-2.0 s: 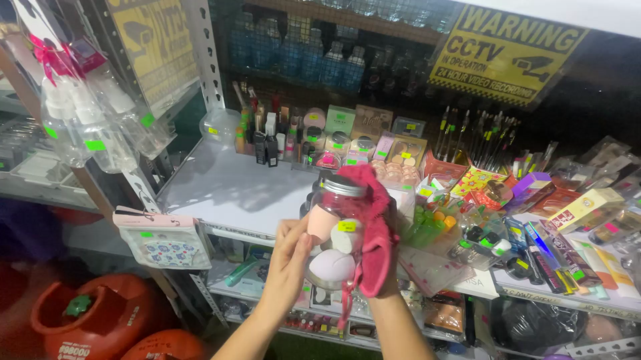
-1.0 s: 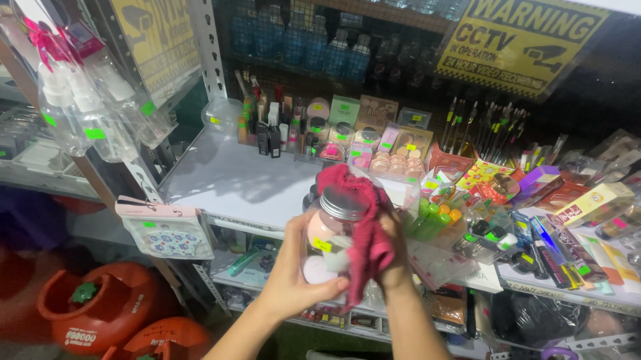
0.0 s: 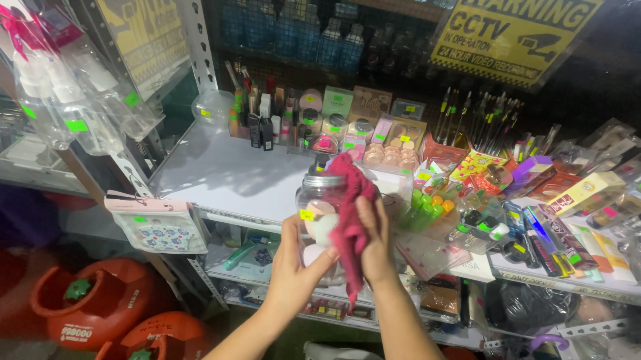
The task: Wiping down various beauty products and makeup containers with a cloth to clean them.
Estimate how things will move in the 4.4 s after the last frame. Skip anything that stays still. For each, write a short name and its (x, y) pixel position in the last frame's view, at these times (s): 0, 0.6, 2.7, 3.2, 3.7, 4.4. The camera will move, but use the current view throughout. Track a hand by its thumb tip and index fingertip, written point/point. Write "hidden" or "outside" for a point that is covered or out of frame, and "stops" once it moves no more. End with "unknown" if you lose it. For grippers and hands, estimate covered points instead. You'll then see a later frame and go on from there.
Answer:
red cleaning cloth: (352, 215) (356, 260) hidden hidden hidden (278, 249)
clear jar of makeup sponges with silver lid: (322, 222) (314, 223) (283, 154) stops
translucent plastic container: (213, 108) (213, 108) (211, 113) (204, 101) (227, 166) (280, 217)
left hand: (336, 251)/(312, 216) (302, 243)/(335, 235) (228, 134)/(196, 109) (230, 122)/(181, 98) (264, 202)/(208, 157) (302, 278)/(265, 216)
right hand: (363, 206)/(355, 194) (325, 271)/(337, 258) unknown

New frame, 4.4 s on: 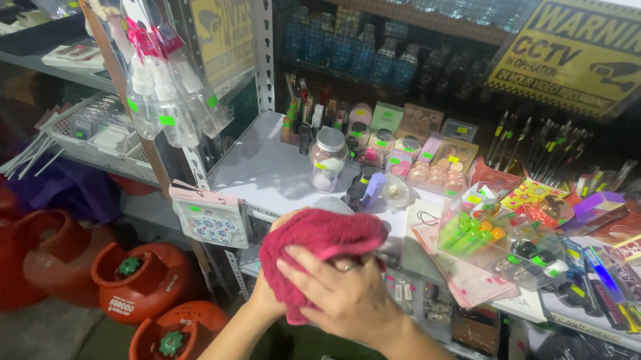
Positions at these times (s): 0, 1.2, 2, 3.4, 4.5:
red cleaning cloth: (316, 245) (394, 228) (394, 232) (399, 246) (372, 239)
translucent plastic container: (330, 210) (358, 233) (353, 233) (343, 246) (324, 249)
left hand: (334, 277)/(307, 213) (334, 272)/(323, 225) (339, 264)/(342, 234) (336, 284)/(297, 220) (305, 274)/(307, 231)
right hand: (294, 297)/(279, 260) (393, 228)/(381, 218) (398, 257)/(399, 240) (413, 239)/(403, 233) (383, 219)/(369, 215)

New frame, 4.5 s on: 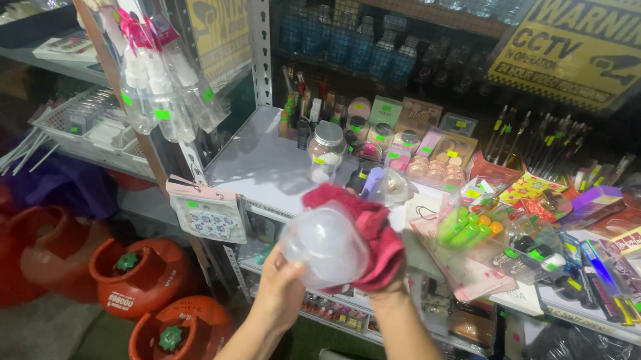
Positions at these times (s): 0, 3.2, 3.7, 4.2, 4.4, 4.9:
red cleaning cloth: (373, 235) (263, 139) (241, 169) (275, 200) (276, 209) (282, 212)
translucent plastic container: (324, 246) hidden (211, 262) (258, 143) (246, 119) (257, 115)
right hand: (383, 215)/(369, 211) (226, 138)/(237, 126) (241, 176)/(233, 161) (264, 204)/(263, 191) (276, 212)/(277, 200) (283, 225)/(275, 210)

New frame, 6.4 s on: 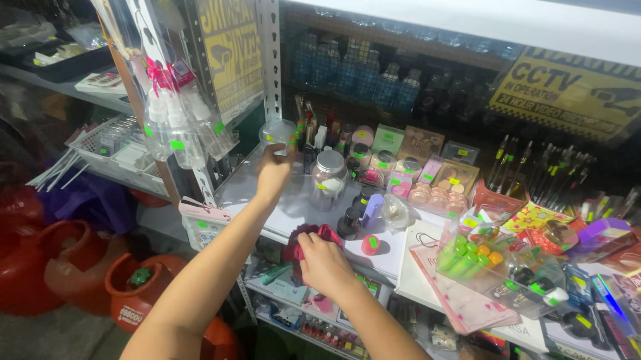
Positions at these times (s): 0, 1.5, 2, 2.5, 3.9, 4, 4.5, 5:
red cleaning cloth: (306, 245) hidden hidden (343, 310) (362, 276) (358, 276) (396, 268) (373, 288)
clear jar of makeup sponges with silver lid: (327, 180) (274, 89) (279, 91) (280, 92) (285, 100) stops
black round-based makeup brush: (349, 224) (349, 224) (349, 224) (349, 224) hidden hidden (357, 273) (360, 276)
left hand: (292, 155)/(284, 148) (289, 108)/(260, 89) (291, 110)/(263, 88) (290, 114)/(258, 91) (351, 285)/(357, 264) (348, 281)/(347, 272) (359, 294)/(347, 264) (348, 318)/(356, 300)

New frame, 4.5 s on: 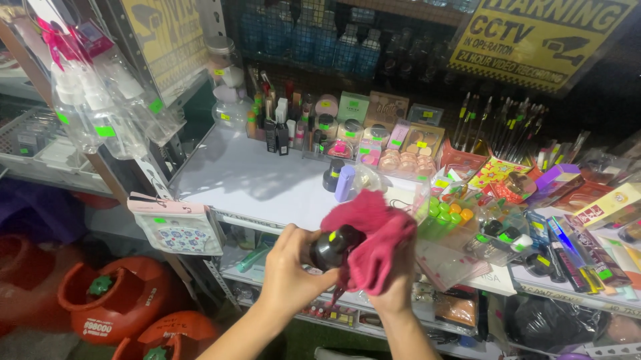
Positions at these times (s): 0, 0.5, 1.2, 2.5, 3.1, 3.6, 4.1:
red cleaning cloth: (373, 237) (352, 261) (372, 229) (353, 270) (364, 243) (361, 264) (364, 262)
black round-based makeup brush: (334, 248) (338, 250) (344, 253) (351, 236) (341, 228) (342, 250) (352, 248)
left hand: (338, 269)/(322, 241) (330, 295)/(336, 275) (348, 267)/(340, 239) (355, 244)/(358, 221) (344, 239)/(343, 218) (340, 234)/(342, 231) (335, 237)/(328, 223)
right hand: (341, 248)/(357, 221) (350, 275)/(362, 242) (383, 225)/(382, 212) (363, 241)/(365, 213) (339, 263)/(374, 222) (357, 278)/(373, 249) (356, 263)/(364, 238)

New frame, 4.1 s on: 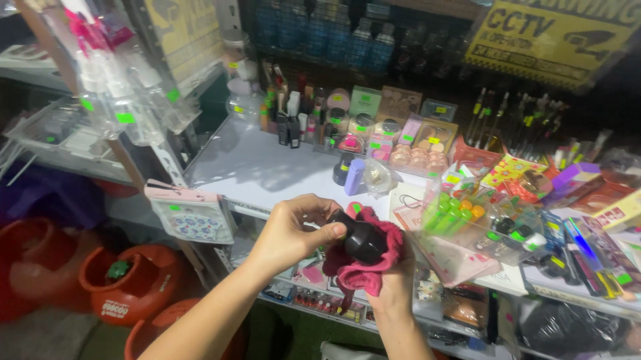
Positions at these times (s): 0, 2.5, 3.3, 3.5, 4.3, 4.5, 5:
red cleaning cloth: (373, 255) hidden (383, 217) (397, 224) (372, 228) (382, 224) (387, 229)
black round-based makeup brush: (361, 239) (227, 133) stops
black round-based makeup brush: (344, 169) (332, 158) (349, 241) (349, 232) (338, 240) (361, 252) (360, 238)
left hand: (344, 227)/(338, 214) (335, 177)/(333, 148) (346, 258)/(354, 220) (348, 258)/(340, 205) (364, 274)/(346, 208) (372, 275)/(343, 208) (367, 269)/(334, 215)

